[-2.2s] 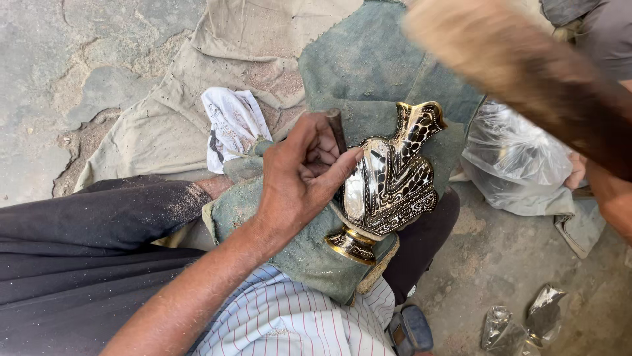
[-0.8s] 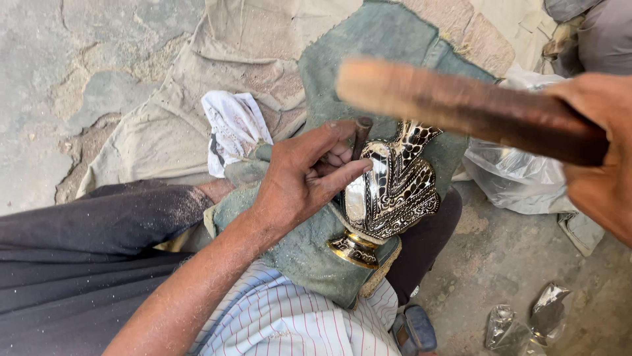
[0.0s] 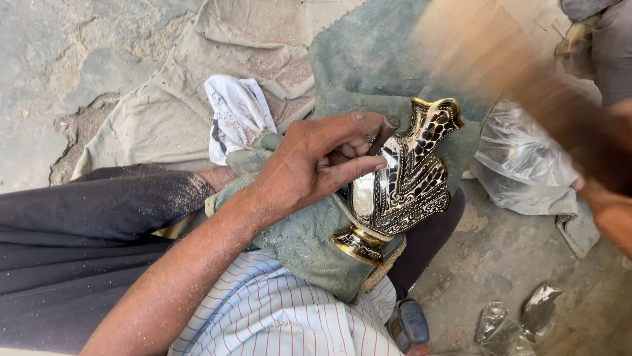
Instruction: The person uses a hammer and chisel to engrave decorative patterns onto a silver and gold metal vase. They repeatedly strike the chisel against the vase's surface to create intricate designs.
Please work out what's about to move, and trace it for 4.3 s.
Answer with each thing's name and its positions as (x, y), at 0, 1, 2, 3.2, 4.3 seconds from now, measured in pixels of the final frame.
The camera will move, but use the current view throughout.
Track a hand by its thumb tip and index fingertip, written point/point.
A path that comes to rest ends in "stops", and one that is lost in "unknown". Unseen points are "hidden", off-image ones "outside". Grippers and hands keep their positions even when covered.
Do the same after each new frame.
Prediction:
wooden mallet stick: (543, 94) (484, 59) (475, 82) (583, 54) (602, 46)
small metal chisel: (381, 137) (343, 124) (360, 121) (371, 123) (375, 117)
left hand: (376, 169)/(382, 129) (366, 145)/(341, 133) (374, 151)/(360, 120) (377, 157)/(372, 110) (384, 152)/(382, 102)
right hand: (573, 155)/(570, 130) (597, 86)/(583, 57) (564, 97)/(541, 69) (571, 119)/(563, 103) (566, 140)/(561, 121)

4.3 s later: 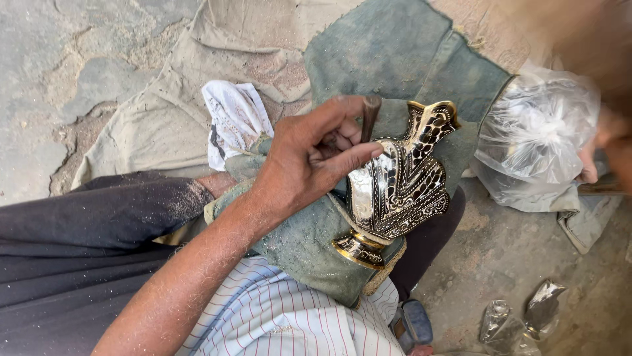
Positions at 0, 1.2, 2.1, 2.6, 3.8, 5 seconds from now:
wooden mallet stick: (597, 44) (628, 12) (597, 37) (482, 86) (523, 54) (451, 69)
small metal chisel: (368, 121) (359, 123) (333, 138) (347, 133) (363, 135) (335, 139)
left hand: (378, 155)/(375, 105) (368, 157)/(360, 117) (361, 155)/(331, 151) (365, 156)/(346, 136) (371, 166)/(363, 129) (360, 158)/(329, 159)
right hand: (563, 139)/(557, 120) (559, 113)/(551, 86) (558, 118)/(547, 87) (543, 113)/(530, 79) (491, 122)/(480, 71) (521, 108)/(507, 51)

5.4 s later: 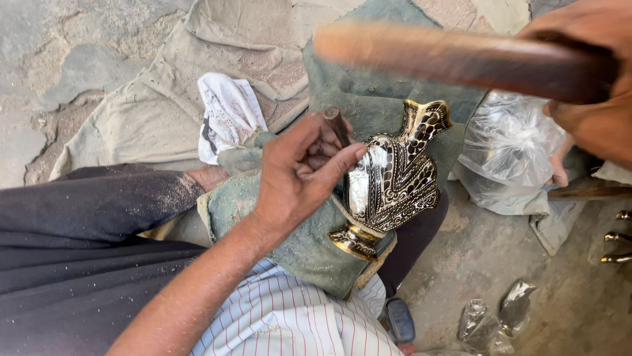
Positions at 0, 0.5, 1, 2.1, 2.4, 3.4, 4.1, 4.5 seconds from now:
wooden mallet stick: (474, 59) (610, 68) (492, 109) (475, 103) (470, 102) (491, 84) (494, 99) (570, 80)
small metal chisel: (340, 130) (357, 133) (361, 139) (329, 155) (339, 154) (351, 152) (357, 150) (360, 152)
left hand: (365, 150)/(345, 138) (366, 167)/(359, 124) (369, 166)/(367, 124) (354, 174)/(330, 157) (355, 175)/(336, 148) (364, 177)/(350, 147) (366, 181)/(355, 145) (368, 182)/(358, 143)
right hand: (521, 99)/(512, 50) (543, 153)/(539, 113) (541, 137)/(535, 99) (565, 154)/(567, 125) (556, 133)/(559, 103) (536, 138)/(520, 105) (548, 134)/(540, 136) (537, 147)/(539, 137)

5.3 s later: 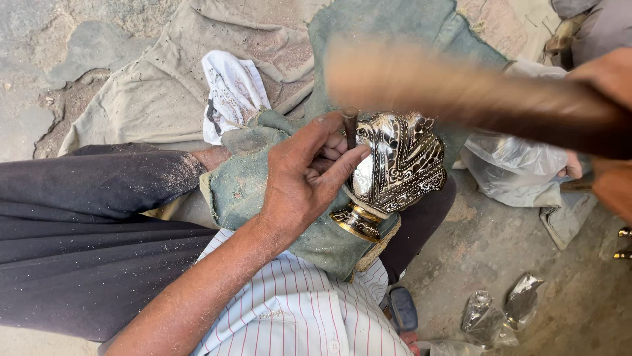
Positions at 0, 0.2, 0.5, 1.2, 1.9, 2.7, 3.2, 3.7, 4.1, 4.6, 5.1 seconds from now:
wooden mallet stick: (489, 97) (625, 53) (597, 91) (552, 154) (546, 172) (417, 215) (415, 221) (420, 220) (418, 220) stops
small metal chisel: (351, 131) (350, 131) (387, 145) (399, 152) (403, 158) (346, 250) (361, 291) (325, 286) (346, 320) (374, 337) (389, 284)
engraved silver and gold vase: (395, 161) (395, 161) (395, 161) (395, 161) (395, 161) (396, 171) (386, 187) (386, 186) (386, 186) (386, 186) (391, 194)
left hand: (363, 156)/(350, 122) (364, 156)/(350, 122) (382, 173)/(390, 133) (387, 178)/(404, 135) (390, 178)/(410, 145) (330, 249)/(354, 228) (344, 279)/(372, 262) (320, 287)/(343, 267) (350, 310)/(368, 298) (383, 330)/(397, 307) (368, 275)/(409, 254)
right hand: (530, 138)/(548, 113) (529, 136)/(550, 110) (531, 193)/(557, 168) (528, 232)/(550, 207) (533, 212)/(539, 207) (394, 215)/(401, 209) (395, 222)/(402, 214) (401, 221)/(407, 213) (399, 220)/(405, 211) stops

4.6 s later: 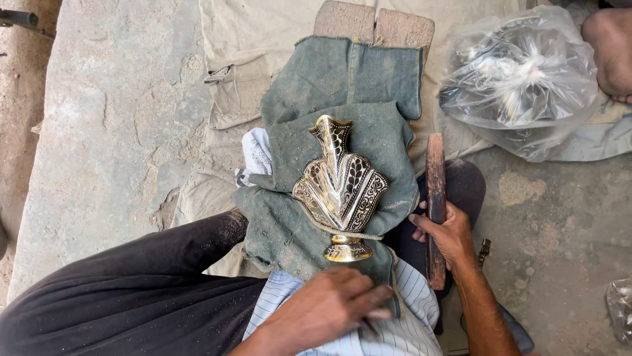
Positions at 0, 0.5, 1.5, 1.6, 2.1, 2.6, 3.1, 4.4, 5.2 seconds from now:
wooden mallet stick: (436, 210) (433, 211) (443, 211) (442, 208) (464, 165) (457, 115) (426, 144) (424, 131) (415, 166)
small metal chisel: (365, 324) (347, 264) (359, 261) (338, 258) (289, 175) (292, 180) (296, 171) (303, 179) (301, 185)
engraved silver and gold vase: (340, 190) (341, 190) (336, 185) (331, 183) (320, 175) stops
left hand: (376, 317)/(383, 290) (332, 263)/(348, 230) (337, 279)/(356, 252) (324, 272)/(338, 247) (297, 189)/(290, 165) (296, 193)/(288, 168) (298, 191)/(293, 165) (300, 196)/(306, 168) (298, 199)/(307, 171)
right hand: (412, 216)/(420, 206) (412, 218)/(419, 207) (420, 219)/(427, 210) (420, 219)/(426, 210) (422, 218)/(436, 182) (473, 163)/(465, 130) (479, 159)/(458, 140) (456, 171)/(442, 138) (456, 175)/(442, 145)

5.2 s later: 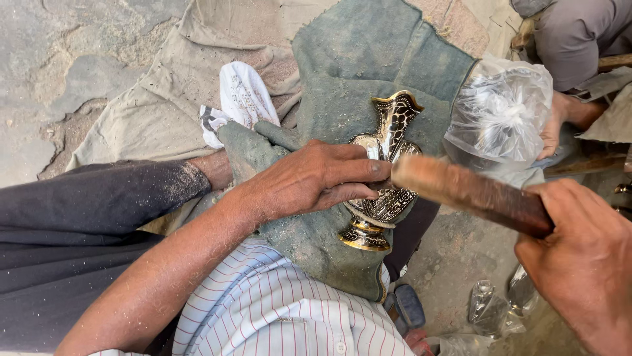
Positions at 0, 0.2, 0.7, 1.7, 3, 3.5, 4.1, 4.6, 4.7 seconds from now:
wooden mallet stick: (477, 195) (480, 190) (526, 172) (430, 85) (406, 113) (406, 114) (419, 109) (420, 110) (408, 73)
small metal chisel: (381, 183) (385, 184) (370, 163) (328, 147) (333, 148) (337, 148) (339, 148) (335, 146) (331, 146)
left hand: (373, 199)/(394, 170) (374, 200)/(397, 171) (374, 183)/(385, 152) (349, 160)/(331, 157) (350, 161)/(332, 154) (352, 161)/(336, 148) (352, 160)/(336, 145) (350, 161)/(334, 147) (350, 160)/(334, 152)
right hand: (520, 219)/(524, 191) (519, 216)/(530, 196) (506, 214)/(516, 199) (551, 121)/(507, 67) (494, 136)/(474, 76) (501, 127)/(471, 90) (509, 116)/(483, 86) (500, 105)/(478, 75) (503, 105)/(481, 72)

